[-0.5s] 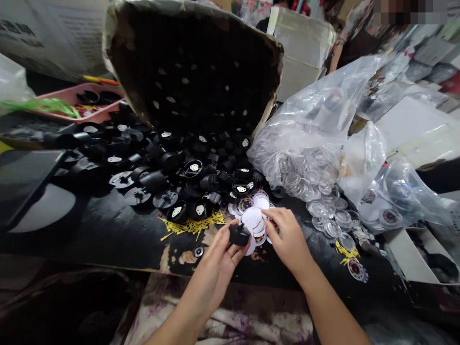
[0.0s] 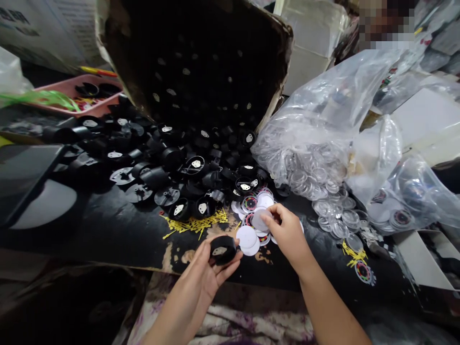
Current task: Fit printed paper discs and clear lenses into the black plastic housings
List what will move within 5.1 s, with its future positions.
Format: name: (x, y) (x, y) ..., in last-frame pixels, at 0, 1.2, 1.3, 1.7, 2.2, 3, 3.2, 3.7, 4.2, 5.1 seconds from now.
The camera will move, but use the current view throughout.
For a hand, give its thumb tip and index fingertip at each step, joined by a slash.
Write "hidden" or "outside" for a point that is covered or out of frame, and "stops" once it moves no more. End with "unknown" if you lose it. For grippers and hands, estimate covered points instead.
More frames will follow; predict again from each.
black plastic housing: (222, 250) (230, 249) (232, 251) (226, 265) (203, 247) (223, 244) (224, 246) (228, 249) (232, 244) (240, 230)
printed paper disc: (262, 220) (234, 251) (236, 253) (227, 267) (203, 248) (224, 246) (225, 249) (229, 251) (232, 245) (240, 229)
left hand: (209, 237)/(223, 234) (223, 251)/(229, 233) (228, 254)/(233, 237) (229, 264)/(228, 251) (200, 245)/(206, 236) (225, 249)/(226, 236) (227, 252)/(228, 242) (228, 253)/(230, 239) (228, 247)/(228, 240) (234, 224)/(244, 222)
right hand: (264, 214)/(264, 218) (241, 241)/(241, 244) (241, 241)/(243, 246) (239, 257)/(233, 250) (231, 232)/(232, 234) (232, 247)/(232, 254) (233, 250)/(234, 258) (234, 254)/(239, 262) (240, 244)/(238, 248) (241, 245)/(244, 216)

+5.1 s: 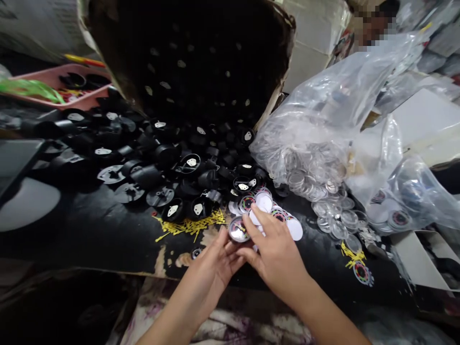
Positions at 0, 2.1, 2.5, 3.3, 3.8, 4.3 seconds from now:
black plastic housing: (281, 190) (283, 202) (219, 250) (216, 239) (230, 247) (218, 263)
printed paper disc: hidden hidden (257, 217) (238, 242) (235, 251) (218, 266)
left hand: (233, 225)/(244, 223) (196, 267)/(210, 255) (210, 250)/(218, 244) (205, 232)/(223, 220) (225, 248)/(230, 232) (219, 262)/(221, 246)
right hand: (240, 247)/(243, 217) (271, 214)/(275, 194) (250, 237)/(250, 214) (239, 251)/(234, 232) (238, 239)/(242, 243) (230, 252)/(226, 246)

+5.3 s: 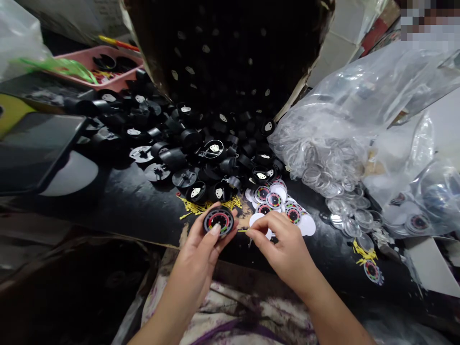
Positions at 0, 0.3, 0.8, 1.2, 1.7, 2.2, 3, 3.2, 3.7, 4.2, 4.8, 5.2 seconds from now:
black plastic housing: (218, 222) (243, 226) (244, 233) (241, 237) (237, 235) (236, 236) (245, 244) (247, 245) (256, 238) (259, 238) (238, 255) hidden
printed paper disc: (218, 223) (244, 228) (245, 235) (244, 240) (237, 235) (236, 236) (245, 244) (247, 246) (256, 238) (259, 236) (239, 257) hidden
yellow plastic pointer: (243, 230) (243, 231) (246, 239) (242, 237) (236, 235) (235, 236) (243, 243) (245, 245) (256, 237) hidden hidden hidden
clear plastic lens: hidden hidden hidden hidden hidden hidden hidden hidden (364, 207) (259, 234) (239, 257) hidden
left hand: (224, 222)/(225, 208) (245, 229)/(245, 217) (246, 238)/(247, 230) (243, 240)/(244, 231) (235, 232)/(237, 226) (227, 228)/(240, 228) unknown
right hand: (247, 230)/(250, 236) (251, 232)/(251, 238) (252, 237)/(257, 248) (250, 241)/(260, 256) (266, 232)/(265, 239) (272, 258)/(264, 260) (282, 227)/(279, 230) (342, 211)/(350, 203) (362, 211)/(358, 203) (271, 248)/(261, 239) (246, 224)/(246, 242) (231, 241)/(229, 249)

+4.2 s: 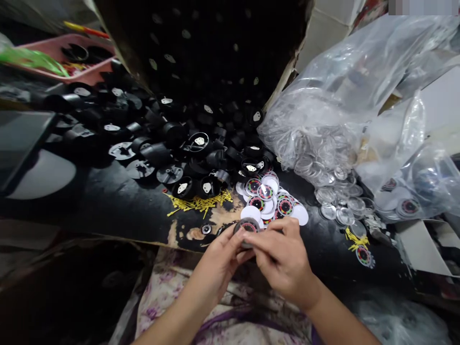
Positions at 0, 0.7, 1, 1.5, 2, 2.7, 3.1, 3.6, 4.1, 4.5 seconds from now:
black plastic housing: (247, 231) (227, 249) hidden hidden hidden hidden hidden hidden hidden hidden
black plastic housing: (183, 189) (183, 189) (183, 189) (207, 220) (208, 234) (218, 227) (223, 226) (235, 234) (184, 217) (193, 212)
printed paper disc: (247, 229) (228, 251) hidden hidden hidden hidden hidden hidden hidden hidden
printed paper disc: hidden hidden hidden hidden (252, 214) (245, 226) (246, 229) (238, 238) (182, 217) (190, 212)
clear plastic lens: (247, 227) (228, 251) hidden hidden hidden hidden hidden hidden hidden hidden
left hand: (246, 227)/(252, 224) (222, 256)/(227, 234) (149, 241)/(138, 216) (203, 228)/(188, 198) (199, 231)/(209, 221) (202, 218)/(226, 213) (210, 224)/(223, 214) (231, 239)/(238, 223) (187, 218)/(189, 207) (193, 210)/(198, 201)
right hand: (259, 240)/(247, 231) (233, 217)/(234, 236) (217, 235)/(216, 244) (212, 234)/(213, 226) (251, 221)/(252, 204) (240, 231)/(237, 227) (250, 224)/(245, 217) (242, 228)/(247, 229) (232, 205)/(231, 207) (242, 203)/(244, 207)

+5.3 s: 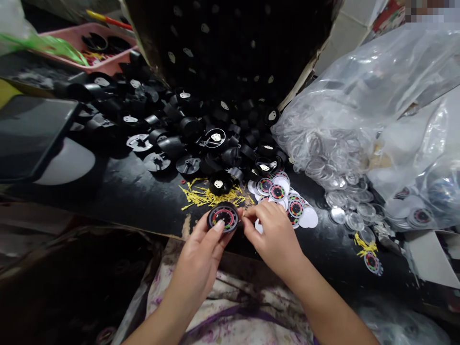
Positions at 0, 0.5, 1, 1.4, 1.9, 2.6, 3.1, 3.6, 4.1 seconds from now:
black plastic housing: (224, 218) (238, 220) (238, 227) (240, 223) (246, 221) (257, 216) (265, 237) (114, 260) hidden
black plastic housing: (157, 162) (157, 162) (157, 162) (157, 162) (157, 162) (157, 162) (157, 162) (157, 162) (140, 170)
printed paper disc: (224, 219) (239, 222) (240, 223) (241, 224) (250, 225) (257, 216) (265, 241) hidden hidden
yellow plastic pointer: hidden (240, 224) (241, 224) (242, 223) (249, 220) (257, 216) (268, 239) hidden hidden
clear plastic lens: hidden hidden hidden hidden hidden (278, 207) (265, 241) hidden hidden
left hand: (223, 218)/(227, 209) (241, 223)/(241, 210) (242, 231)/(242, 218) (243, 230)/(244, 213) (247, 229)/(245, 214) (247, 212)/(257, 208) (271, 241)/(270, 219) (134, 256)/(123, 229) (153, 177)/(128, 154)
right hand: (245, 218)/(247, 222) (247, 224)/(248, 230) (248, 231)/(252, 243) (250, 230)/(249, 233) (256, 221)/(256, 226) (289, 201)/(281, 190) (276, 205)/(271, 226) (243, 220)/(236, 228) (232, 235)/(231, 248)

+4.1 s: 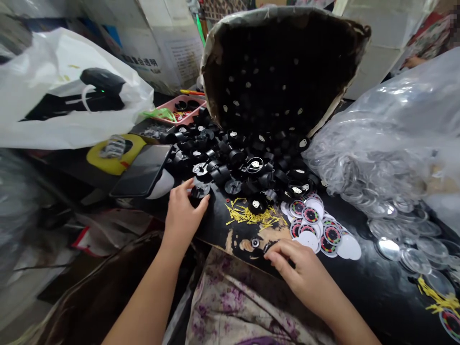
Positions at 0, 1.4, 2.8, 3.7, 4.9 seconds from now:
black plastic housing: (199, 191) (273, 244) (289, 255) (266, 233) (278, 248)
printed paper disc: hidden (311, 234) (296, 258) (267, 234) hidden
left hand: (207, 196)/(194, 179) (267, 234)/(279, 234) (287, 254)/(290, 239) (266, 231)/(269, 224) (281, 252)/(282, 238)
right hand: (269, 251)/(268, 264) (310, 242)/(310, 224) (300, 248)/(297, 250) (281, 233)/(284, 235) (290, 252)/(294, 267)

